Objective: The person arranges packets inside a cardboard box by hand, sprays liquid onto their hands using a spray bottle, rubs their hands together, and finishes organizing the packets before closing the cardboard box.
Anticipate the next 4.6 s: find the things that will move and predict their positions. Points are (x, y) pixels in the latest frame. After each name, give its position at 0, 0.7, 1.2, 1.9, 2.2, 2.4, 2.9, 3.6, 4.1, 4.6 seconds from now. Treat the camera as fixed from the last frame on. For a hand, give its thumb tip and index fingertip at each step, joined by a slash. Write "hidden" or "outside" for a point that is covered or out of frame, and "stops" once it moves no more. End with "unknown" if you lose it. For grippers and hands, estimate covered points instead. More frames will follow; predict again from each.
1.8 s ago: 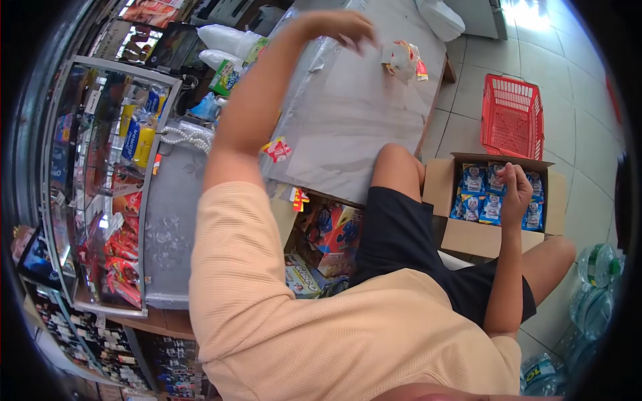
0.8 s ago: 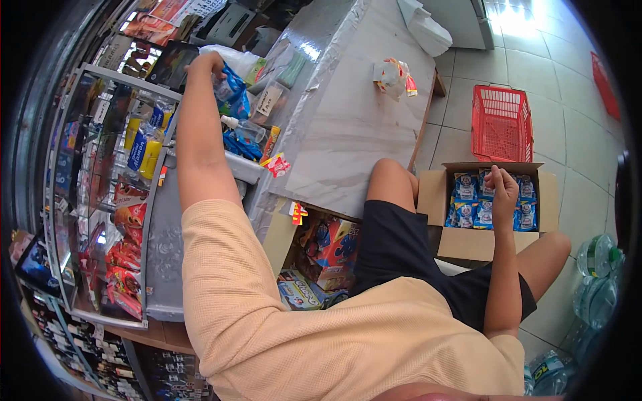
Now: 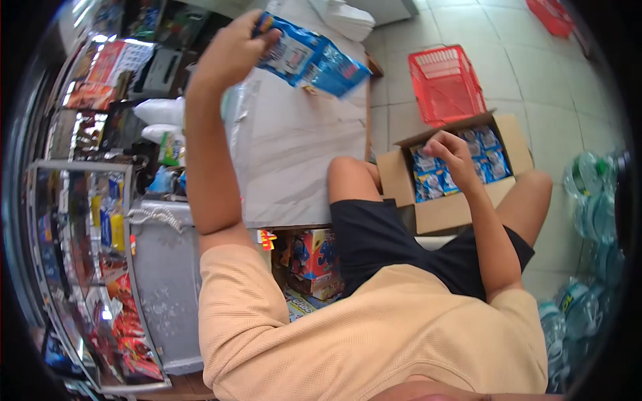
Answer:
strip of blue milk powder packets: (309, 58) (422, 143) (443, 201) (434, 190) (431, 187) stops
strip of blue milk powder packets: (181, 183) (181, 183) (181, 183) (181, 183) (181, 183) (181, 183) (181, 183) (180, 184) (229, 156) (361, 103)
small clear spray bottle: (200, 170) (200, 170) (200, 170) (200, 170) (200, 170) (200, 170) (200, 170) (200, 170) (200, 170) (317, 210)
left hand: (279, 37)/(268, 35) (416, 151)/(412, 143) (442, 158)/(447, 151) (481, 176)/(486, 150) (469, 172)/(480, 159) (415, 158)/(420, 156) (173, 135)/(175, 131) (162, 179)/(166, 172) (102, 102)/(93, 92) (184, 85)/(179, 65)
right hand: (434, 140)/(430, 147) (430, 141)/(425, 130) (423, 149)/(439, 129) (416, 166)/(426, 150) (421, 169)/(429, 149) (415, 159)/(417, 140) (424, 149)/(425, 135) (422, 157)/(422, 143) (380, 178)/(374, 179) (334, 208)/(328, 197)

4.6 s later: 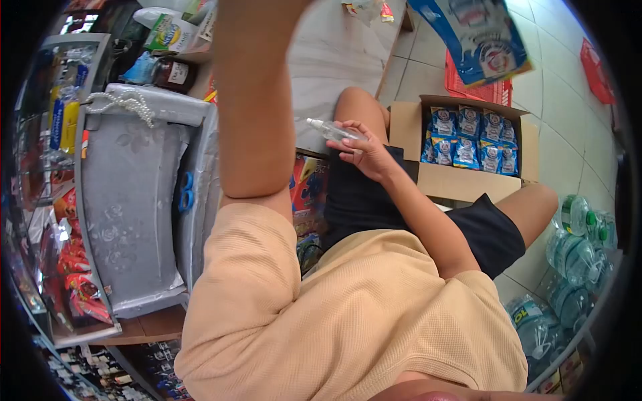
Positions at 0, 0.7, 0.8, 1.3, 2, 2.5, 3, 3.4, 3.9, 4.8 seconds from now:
strip of blue milk powder packets: (476, 35) (457, 126) (454, 121) (444, 135) (457, 216) (459, 220) (507, 169) (512, 160) (504, 160) (504, 160)
small clear spray bottle: (338, 132) (493, 149) (465, 149) (445, 125) (449, 107) (484, 136) (526, 158) (531, 159) (527, 150) (464, 150)
left hand: outside (447, 96)/(442, 89) (439, 97)/(435, 96) (435, 149)/(422, 134) (458, 149)/(459, 178) (466, 154)/(484, 189) (505, 162)/(502, 163) (519, 160)/(515, 133) (516, 169)/(513, 133) (460, 130)/(467, 137)
right hand: (348, 138)/(343, 124) (512, 182)/(499, 167) (486, 177)/(464, 168) (475, 161)/(457, 148) (443, 162)/(450, 146) (471, 165)/(488, 148) (512, 184)/(508, 160) (513, 181)/(510, 160) (512, 175)/(510, 154) (455, 166)/(474, 139)

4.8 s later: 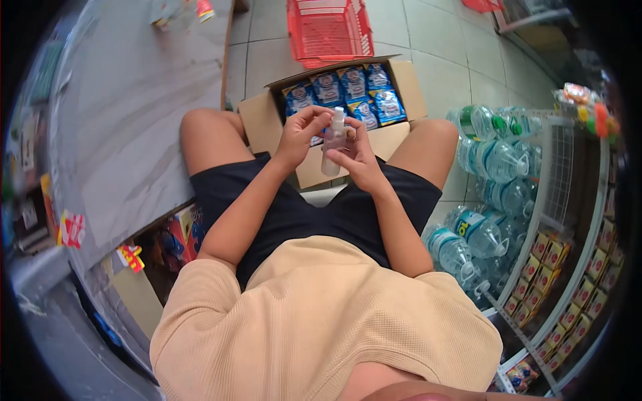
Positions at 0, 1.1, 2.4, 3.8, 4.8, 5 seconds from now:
small clear spray bottle: (334, 143) (332, 139) (21, 152) stops
left hand: (323, 114)/(333, 117) (270, 103)/(295, 107) (139, 186)/(120, 126) (385, 387)/(465, 363) (225, 316)/(298, 385) (289, 152)/(342, 273)
right hand: (331, 156)/(342, 115) (320, 157)/(326, 116) (158, 180)/(132, 134) (390, 249)/(416, 201) (463, 125)/(359, 84) (447, 107)/(354, 66)

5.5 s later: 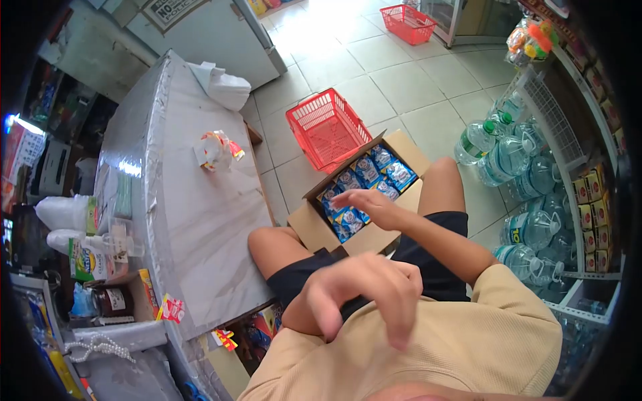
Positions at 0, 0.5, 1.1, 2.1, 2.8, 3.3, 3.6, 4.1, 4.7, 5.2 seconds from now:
left hand: (325, 338)/(390, 339) (385, 244)/(356, 172) (385, 215)/(384, 178) (361, 209)/(340, 187) (369, 204)/(347, 178) (369, 204)/(348, 178) (370, 207)/(350, 183) (370, 209)/(353, 188) (369, 205)/(350, 183) (347, 204)/(326, 195)
right hand: (409, 187)/(332, 203) (409, 233)/(392, 202) (372, 250)/(368, 227) (387, 194)/(378, 169) (370, 204)/(365, 171) (370, 201)/(366, 169) (371, 202)/(367, 171) (371, 202)/(369, 172) (367, 199)/(364, 165) (386, 187)/(382, 164)

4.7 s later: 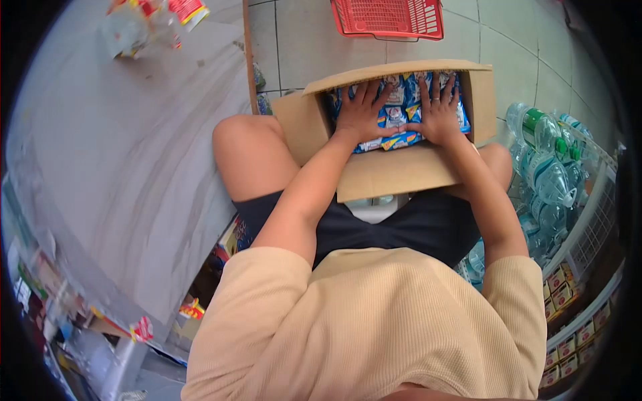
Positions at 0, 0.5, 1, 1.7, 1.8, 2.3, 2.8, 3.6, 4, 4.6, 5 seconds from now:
open cardboard box: (393, 120) (393, 120) (399, 121) (396, 119) (396, 118) (395, 114) (392, 113) (404, 128) (402, 124) stops
left hand: (397, 131)/(388, 88) (372, 130)/(346, 97) (311, 109)/(280, 94) (293, 90)/(279, 79) (302, 94)/(290, 82) (320, 102)/(311, 92) (307, 80)/(294, 87) (313, 160)/(322, 146) (313, 147)/(317, 132) (330, 159)/(322, 135) (327, 165)/(323, 142)
right hand: (400, 123)/(422, 80) (436, 139)/(447, 99) (452, 180)/(458, 142) (451, 144)/(463, 138) (449, 142)/(462, 137) (440, 124)/(451, 114) (437, 141)/(447, 125) (416, 180)/(427, 175) (415, 178)/(427, 173) (394, 186)/(403, 169) (355, 184)/(351, 169)

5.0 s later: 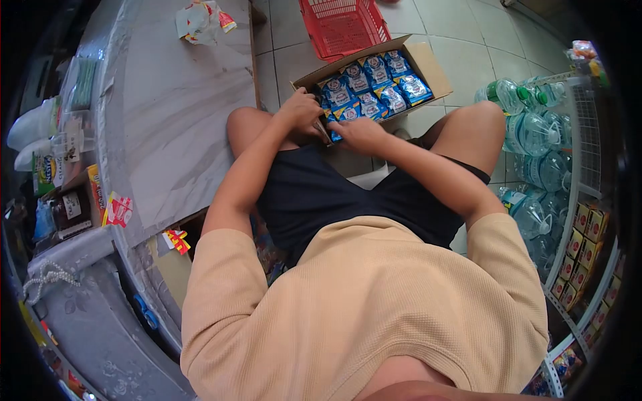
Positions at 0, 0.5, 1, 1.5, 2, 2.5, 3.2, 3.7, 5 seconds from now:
left hand: (316, 133)/(311, 115) (311, 120)/(304, 98) (316, 116)/(306, 98) (322, 126)/(308, 107) (330, 124)/(308, 111) (327, 127)/(309, 108) (344, 113)/(329, 106) (329, 121)/(319, 111) (336, 119)/(318, 119)
right hand: (340, 140)/(334, 128) (335, 141)/(320, 134) (336, 140)/(335, 136) (342, 143)/(338, 140) (350, 144)/(343, 135) (346, 145)/(336, 131) (349, 150)/(351, 124) (352, 160)/(367, 141) (348, 124)/(355, 122)

